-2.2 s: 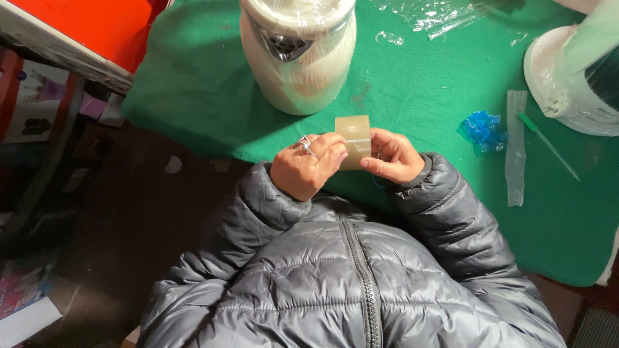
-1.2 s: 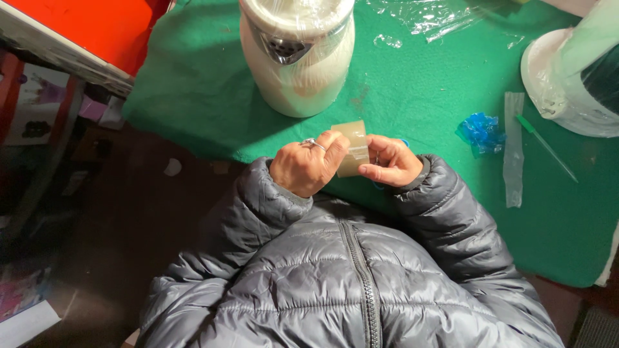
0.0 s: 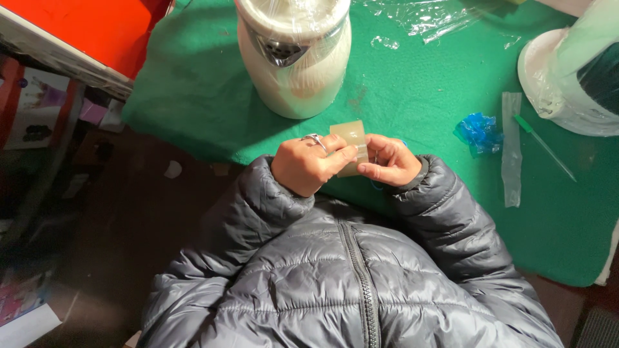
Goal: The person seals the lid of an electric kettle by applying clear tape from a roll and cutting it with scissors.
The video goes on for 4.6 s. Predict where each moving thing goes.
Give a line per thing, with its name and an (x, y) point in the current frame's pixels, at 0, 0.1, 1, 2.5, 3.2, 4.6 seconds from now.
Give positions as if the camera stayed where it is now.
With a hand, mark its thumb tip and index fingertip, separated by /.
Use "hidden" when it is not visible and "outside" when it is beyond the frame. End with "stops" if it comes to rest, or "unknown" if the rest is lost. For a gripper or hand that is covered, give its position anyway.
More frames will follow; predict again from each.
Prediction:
roll of clear packing tape: (349, 145) (349, 145) (348, 155) (347, 179) (344, 183) (338, 166)
left hand: (339, 162)/(352, 150) (340, 161)/(351, 150) (343, 145)/(336, 140) (343, 152)/(345, 147) (344, 140)/(341, 133) (342, 142)/(346, 132)
right hand: (362, 169)/(347, 148) (363, 169)/(347, 148) (362, 175)/(348, 161) (369, 193)/(349, 185) (369, 200)/(351, 196) (351, 193)/(333, 177)

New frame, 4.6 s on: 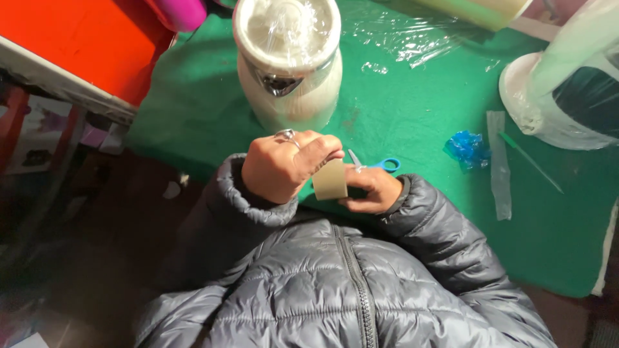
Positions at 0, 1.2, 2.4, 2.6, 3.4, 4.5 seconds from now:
roll of clear packing tape: (330, 179) (330, 164) (331, 159) (330, 159) (326, 167) (324, 160)
small blue-handled scissors: (371, 166) (365, 151) (383, 166) (387, 168) (354, 158) (357, 157)
left hand: (332, 155)/(335, 145) (341, 148)/(340, 132) (351, 136)/(337, 128) (350, 136)/(333, 129) (350, 142)/(336, 135) (326, 131)/(316, 122)
right hand: (344, 206)/(326, 191) (360, 180)/(355, 161) (400, 183)/(396, 161) (410, 175)/(407, 166) (367, 176)/(374, 147) (373, 181)/(375, 150)

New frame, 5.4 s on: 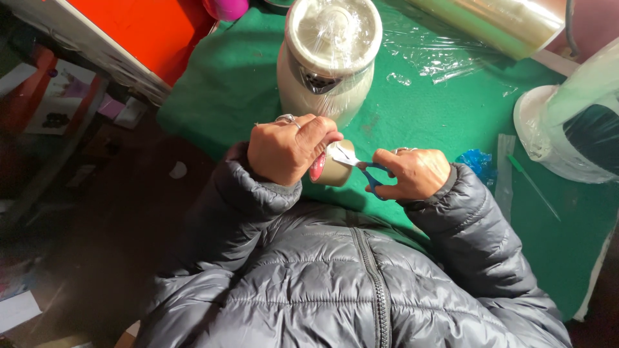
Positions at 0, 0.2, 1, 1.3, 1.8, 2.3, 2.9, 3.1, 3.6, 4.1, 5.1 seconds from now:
roll of clear packing tape: (333, 163) (332, 165) (331, 170) (331, 168) (333, 157) (340, 154) (345, 154) (346, 154) (346, 155) (345, 158) (341, 160)
small blue-handled scissors: (363, 166) (362, 168) (359, 168) (361, 166) (362, 159) (367, 157) (371, 156) (375, 157) (365, 164) (362, 162) (360, 164)
left hand: (340, 139)/(329, 133) (340, 143)/(331, 139) (339, 146)/(332, 137) (334, 138)/(325, 131) (322, 128)/(315, 121) (316, 126)/(308, 122) (326, 135)/(321, 138) (326, 134)/(323, 137) (331, 145)/(337, 136) (343, 154)/(352, 139) (329, 138)/(323, 132)
right hand: (372, 186)/(375, 164) (373, 188)/(373, 166) (372, 189)/(375, 160) (371, 193)/(375, 158) (378, 175)/(381, 146) (382, 169)/(379, 137) (372, 178)/(382, 140) (371, 185)/(382, 148) (379, 183)/(378, 148) (371, 182)/(373, 151) (368, 187)/(369, 155)

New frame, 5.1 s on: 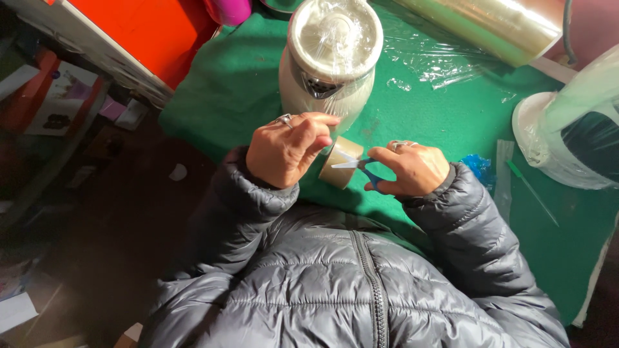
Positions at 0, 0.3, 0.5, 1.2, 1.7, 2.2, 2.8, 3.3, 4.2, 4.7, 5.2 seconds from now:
roll of clear packing tape: (341, 162) (341, 162) (341, 162) (338, 161) (414, 127) (430, 128) stops
small blue-handled scissors: (361, 164) (391, 153) (398, 158) (389, 182) stops
strip of clear tape: (326, 144) (320, 159) (322, 160) (321, 162) (316, 161) (328, 171) (344, 172) (347, 149) (347, 154) (332, 116) (319, 82)
left hand: (330, 140)/(325, 133) (318, 165)/(310, 144) (321, 165)/(315, 147) (322, 171)/(313, 159) (321, 173)/(310, 160) (344, 185)/(310, 157) (358, 186)/(337, 149) (356, 193)/(338, 146) (327, 155)/(324, 147) (304, 111)/(299, 95) (292, 77)/(282, 65)
right hand: (369, 188)/(370, 157) (384, 181)/(405, 149) (399, 181)/(412, 160) (340, 192)/(349, 134) (407, 154)/(430, 97) (384, 169)/(367, 161) (361, 182)/(348, 163) (363, 163)/(363, 158) (374, 156)/(378, 149) (359, 120)/(367, 117) (344, 94)/(354, 91)

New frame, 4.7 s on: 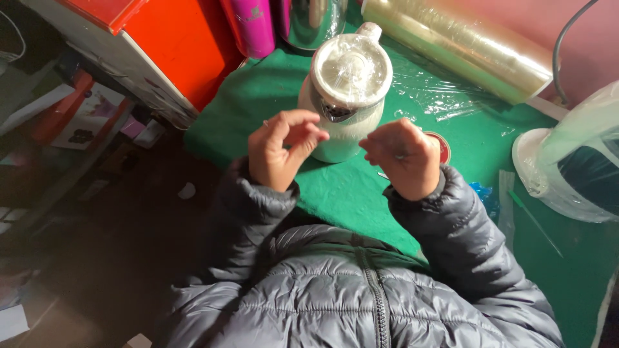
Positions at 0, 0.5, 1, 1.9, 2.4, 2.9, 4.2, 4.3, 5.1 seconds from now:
strip of clear tape: (343, 138) (334, 108) stops
left hand: (318, 132)/(315, 118) (310, 102)/(302, 91) (312, 100)/(307, 85) (319, 102)/(314, 79) (319, 103)/(317, 74) (307, 94)/(312, 79) (312, 115)/(316, 78) (310, 117)/(316, 78) (311, 125)/(316, 78)
right hand: (367, 144)/(375, 142) (355, 120)/(365, 118) (355, 120)/(366, 118) (355, 121)/(364, 103) (354, 121)/(363, 104) (356, 121)/(363, 102) (350, 128)/(360, 100) (349, 127)/(361, 103) (348, 137)/(359, 103)

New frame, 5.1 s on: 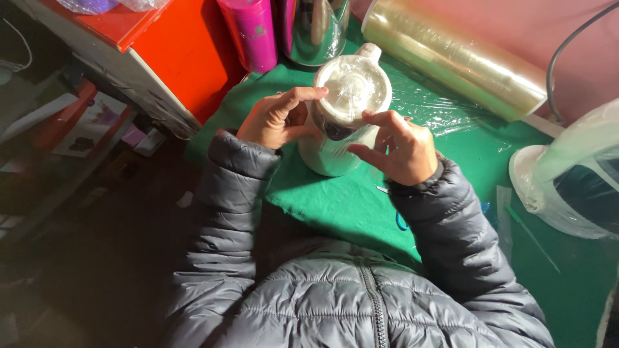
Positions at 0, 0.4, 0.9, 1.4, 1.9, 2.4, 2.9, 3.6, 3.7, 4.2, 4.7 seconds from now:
left hand: (318, 137)/(325, 93) (318, 128)/(326, 92) (323, 130)/(325, 96) (319, 123)/(324, 94) (332, 138)/(327, 93) (330, 126)/(324, 97) (319, 124)/(322, 93) (330, 146)/(335, 110) (332, 149)/(336, 113) (343, 147)/(336, 112) (344, 149)/(338, 114)
right hand: (353, 149)/(364, 117) (356, 140)/(369, 117) (359, 138)/(367, 121) (363, 134)/(370, 120) (357, 147)/(368, 116) (356, 146)/(368, 117) (351, 140)/(368, 117) (358, 149)/(351, 119) (361, 151)/(348, 122) (372, 159)/(356, 136) (372, 161)/(361, 128)

